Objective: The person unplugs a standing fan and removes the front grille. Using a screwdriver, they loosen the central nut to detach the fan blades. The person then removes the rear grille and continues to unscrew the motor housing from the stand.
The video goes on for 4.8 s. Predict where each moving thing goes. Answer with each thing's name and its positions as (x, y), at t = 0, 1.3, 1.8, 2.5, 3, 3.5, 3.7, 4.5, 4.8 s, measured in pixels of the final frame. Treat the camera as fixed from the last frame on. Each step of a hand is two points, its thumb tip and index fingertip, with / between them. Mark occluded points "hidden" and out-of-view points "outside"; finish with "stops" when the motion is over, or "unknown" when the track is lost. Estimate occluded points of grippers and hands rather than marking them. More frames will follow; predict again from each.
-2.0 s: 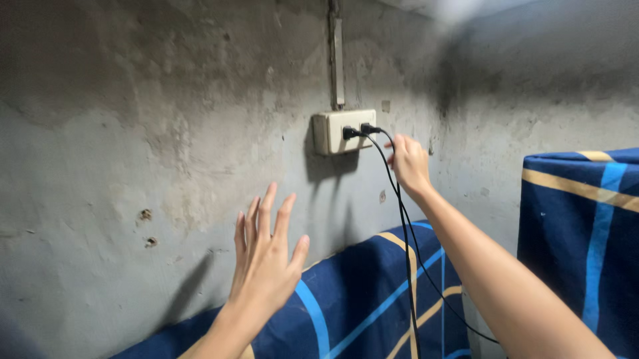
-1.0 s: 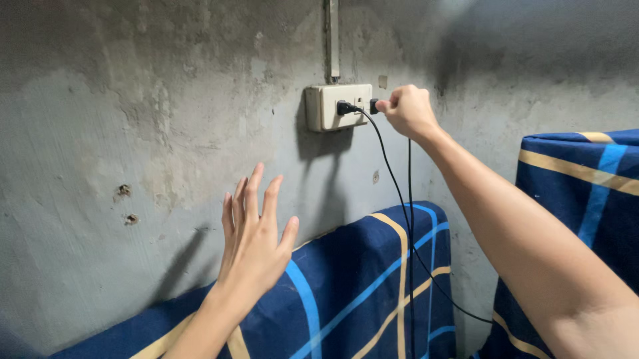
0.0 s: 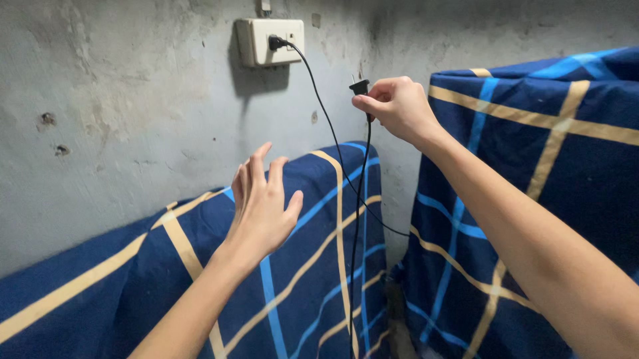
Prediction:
black power cord with plug: (363, 170) outside outside outside outside outside outside outside outside
left hand: (298, 195)/(283, 159) outside outside outside outside outside outside outside outside
right hand: (355, 98)/(367, 108) (536, 332)/(522, 349) outside outside outside outside outside outside outside

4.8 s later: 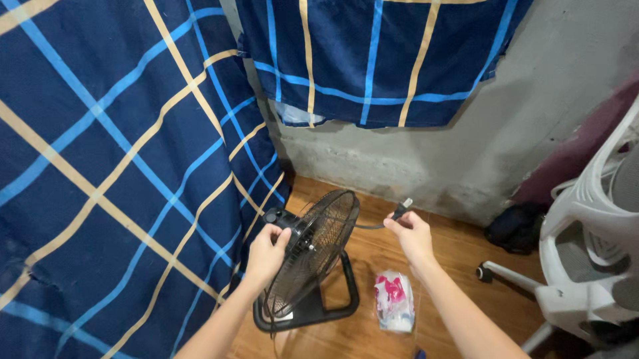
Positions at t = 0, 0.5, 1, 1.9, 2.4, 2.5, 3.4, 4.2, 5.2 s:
black power cord with plug: (361, 226) (347, 228) (237, 238) (234, 227) (231, 288) (236, 295) outside stops
black standing fan: (305, 257) (305, 257) (305, 257) (298, 250) (299, 250) (298, 250) (301, 249) (305, 239) (304, 243)
round wire front fan grille: (318, 255) (318, 255) (318, 255) (305, 249) (307, 249) (307, 250) (311, 249) (316, 238) (313, 245)
left hand: (288, 230)/(281, 237) (279, 238)/(275, 242) (233, 263)/(232, 254) (242, 207)/(246, 203) (214, 239)/(214, 235) (227, 258)/(227, 250) (302, 265)/(271, 235) (292, 280)/(268, 251) (296, 196)/(295, 202)
right hand: (386, 221)/(389, 217) (373, 227)/(376, 231) (325, 214)/(319, 196) (303, 230)/(304, 220) (305, 225)/(307, 224) (306, 227)/(305, 224) (298, 227)/(302, 223) (353, 222)/(339, 174) (346, 215)/(344, 186)

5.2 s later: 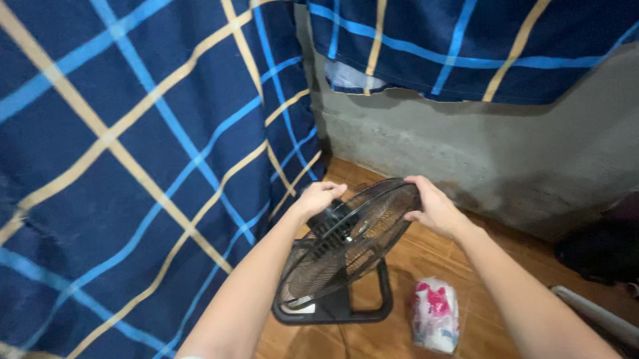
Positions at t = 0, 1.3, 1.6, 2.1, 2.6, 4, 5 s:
black standing fan: (341, 244) (354, 255) (348, 252) (346, 252) (336, 245) stops
left hand: (343, 187)/(340, 194) (363, 197)/(359, 196) (356, 203)/(358, 195) (306, 211)/(306, 211) (301, 208)/(287, 210) (292, 216)/(286, 215) (294, 209)/(283, 215)
right hand: (406, 220)/(407, 183) (397, 246)/(421, 219) (407, 236)/(421, 210) (427, 219)/(420, 213) (435, 216)/(435, 221) (428, 216)/(429, 229) (419, 216)/(432, 227)

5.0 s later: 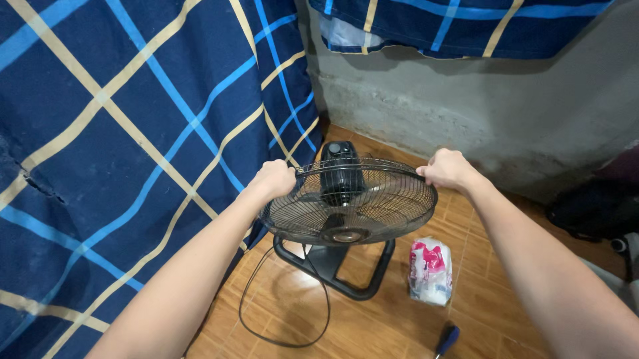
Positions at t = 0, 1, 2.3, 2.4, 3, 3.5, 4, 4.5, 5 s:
round wire front fan grille: (347, 211) (347, 211) (347, 211) (347, 211) (347, 211) (347, 211) (347, 211) (347, 211) (338, 195)
left hand: (293, 168)/(283, 175) (256, 198)/(261, 200) (254, 208)/(262, 205) (253, 208)/(260, 204) (263, 210)/(261, 217) (262, 214)/(263, 222) (255, 218)/(257, 226) (248, 197)/(255, 209) (240, 185)/(252, 184)
right hand: (417, 171)/(430, 182) (320, 171)/(317, 155) (310, 180)/(316, 152) (311, 181)/(316, 152) (310, 186)/(317, 158) (313, 187)/(317, 159) (312, 183)/(318, 156) (430, 154)/(424, 153) (434, 187)/(427, 182)

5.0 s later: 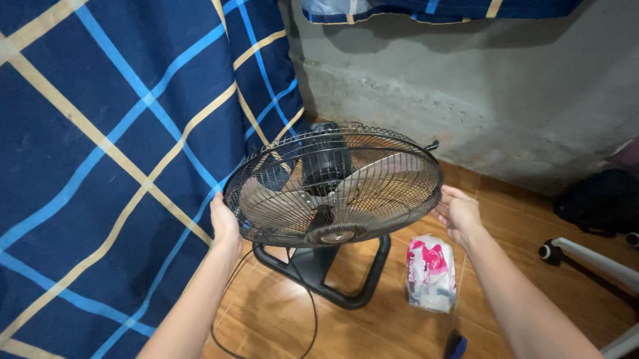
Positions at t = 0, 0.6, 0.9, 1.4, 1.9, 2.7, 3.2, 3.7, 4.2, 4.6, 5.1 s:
round wire front fan grille: (334, 202) (336, 208) (337, 209) (338, 207) (339, 205) (338, 205) (339, 206) (348, 221) (355, 288) (365, 336) (386, 358)
left hand: (217, 193)/(233, 191) (222, 192)/(239, 187) (225, 193)/(237, 190) (222, 192)/(235, 188) (223, 192)/(235, 189) (223, 198)/(229, 196) (220, 196)/(230, 195) (223, 197)/(237, 189) (226, 246)/(238, 237) (244, 295)/(258, 288) (273, 312)/(290, 312)
right hand: (445, 193)/(438, 187) (439, 198)/(430, 196) (437, 203)/(426, 199) (444, 182)/(430, 182) (420, 213)/(416, 215) (415, 212)/(417, 213) (415, 213)/(414, 211) (427, 216)/(425, 218) (442, 247)/(433, 244) (455, 268)/(442, 273) (477, 280)/(465, 282)

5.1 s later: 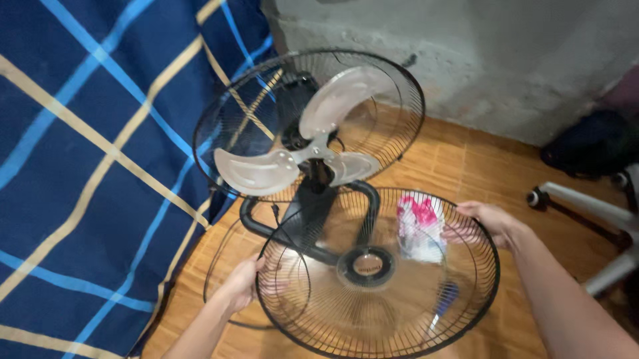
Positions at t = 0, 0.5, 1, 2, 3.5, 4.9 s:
round wire front fan grille: (373, 270) (411, 286) (428, 267) (395, 274) (374, 274) (370, 278)
left hand: (264, 256)/(281, 256) (308, 270)/(313, 255) (326, 245)/(331, 232) (307, 245)/(315, 242) (303, 240)/(305, 238) (309, 236)/(300, 234)
right hand: (461, 207)/(450, 212) (515, 246)/(503, 245) (545, 257)/(533, 252) (496, 276)/(498, 275) (456, 292)/(454, 289) (454, 253)/(454, 247)

